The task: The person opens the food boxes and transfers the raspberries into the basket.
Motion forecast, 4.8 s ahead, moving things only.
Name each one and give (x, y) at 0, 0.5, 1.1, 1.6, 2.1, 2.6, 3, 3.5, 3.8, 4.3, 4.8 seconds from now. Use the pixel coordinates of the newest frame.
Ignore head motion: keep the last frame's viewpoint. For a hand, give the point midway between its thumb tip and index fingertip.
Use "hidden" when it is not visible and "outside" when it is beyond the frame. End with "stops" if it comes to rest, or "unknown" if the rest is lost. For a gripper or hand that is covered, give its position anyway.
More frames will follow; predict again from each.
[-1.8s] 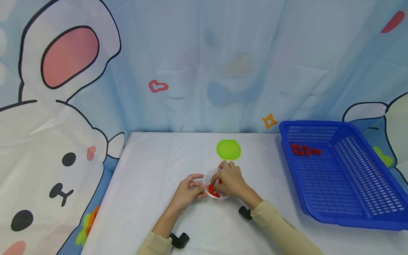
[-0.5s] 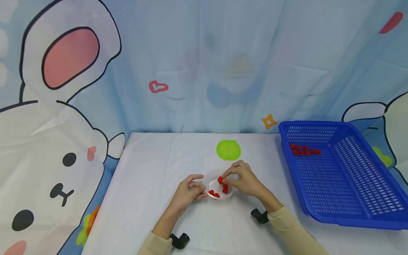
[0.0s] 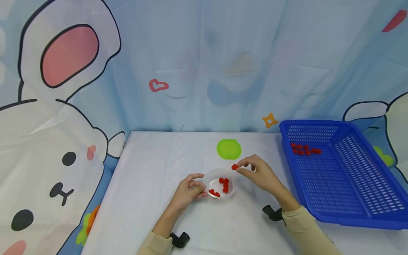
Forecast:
red raspberry: (235, 167) (265, 150) (310, 137) (317, 151) stops
right hand: (246, 168) (277, 152) (321, 138) (329, 151) (331, 152) (305, 138) (270, 150) (246, 162) (232, 171) (224, 181) (224, 185)

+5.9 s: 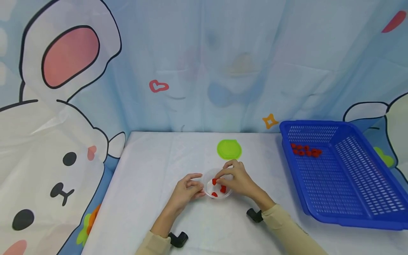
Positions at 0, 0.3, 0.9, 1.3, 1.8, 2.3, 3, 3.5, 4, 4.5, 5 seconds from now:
red raspberry: (215, 181) (222, 175) (259, 154) (298, 140) (308, 142) (306, 150) hidden hidden hidden hidden hidden
right hand: (227, 180) (235, 173) (272, 153) (309, 140) (320, 140) (318, 147) (290, 139) (256, 157) (233, 173) (227, 186) (226, 191)

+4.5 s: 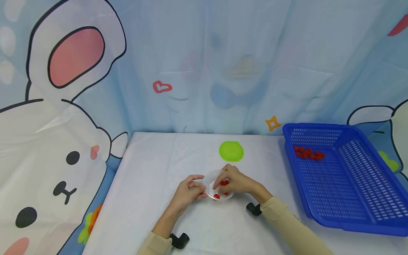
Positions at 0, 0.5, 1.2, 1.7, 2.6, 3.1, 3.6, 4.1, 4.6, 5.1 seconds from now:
red raspberry: (217, 196) (216, 196) (217, 181) (236, 168) (309, 142) (325, 143) (325, 152) (324, 160) stops
right hand: (229, 188) (228, 193) (229, 181) (247, 168) (318, 143) (336, 143) unknown

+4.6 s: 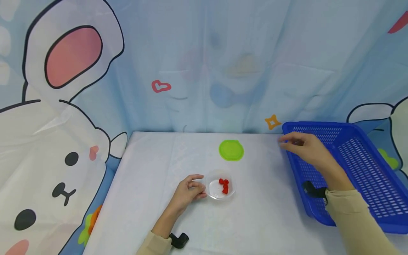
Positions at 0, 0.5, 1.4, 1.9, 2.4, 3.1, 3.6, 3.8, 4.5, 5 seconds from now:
red raspberry: (226, 181) (226, 181) (223, 183) (218, 182) (225, 175) (277, 155) (313, 161) (312, 170) (315, 172) (317, 174)
right hand: (287, 143) (238, 173) (234, 179) (231, 179) (237, 172) (288, 153) (321, 160) (322, 166) (280, 160) (239, 175)

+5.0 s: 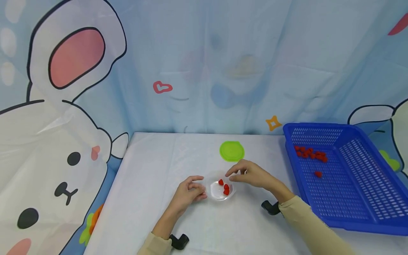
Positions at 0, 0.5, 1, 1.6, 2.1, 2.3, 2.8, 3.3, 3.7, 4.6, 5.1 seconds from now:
red raspberry: (226, 192) (226, 192) (226, 193) (223, 192) (221, 182) (224, 177) (248, 159) (297, 143) (314, 142) (310, 170) (310, 170)
right hand: (239, 176) (234, 186) (236, 190) (234, 189) (231, 178) (236, 173) (258, 158) (306, 141) (322, 139) (318, 157) (303, 144)

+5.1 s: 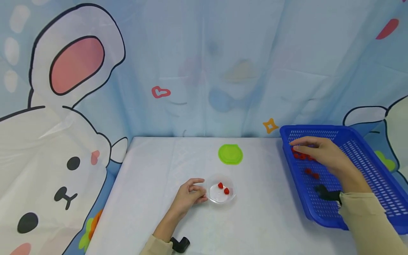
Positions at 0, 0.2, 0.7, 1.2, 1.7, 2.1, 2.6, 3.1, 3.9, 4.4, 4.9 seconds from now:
red raspberry: (226, 191) (226, 191) (226, 191) (226, 191) (226, 192) (224, 193) (219, 187) (226, 178) (262, 152) (304, 142) (305, 159)
right hand: (300, 145) (285, 146) (243, 166) (232, 183) (236, 189) (233, 190) (229, 183) (237, 175) (273, 149) (311, 139) (314, 156)

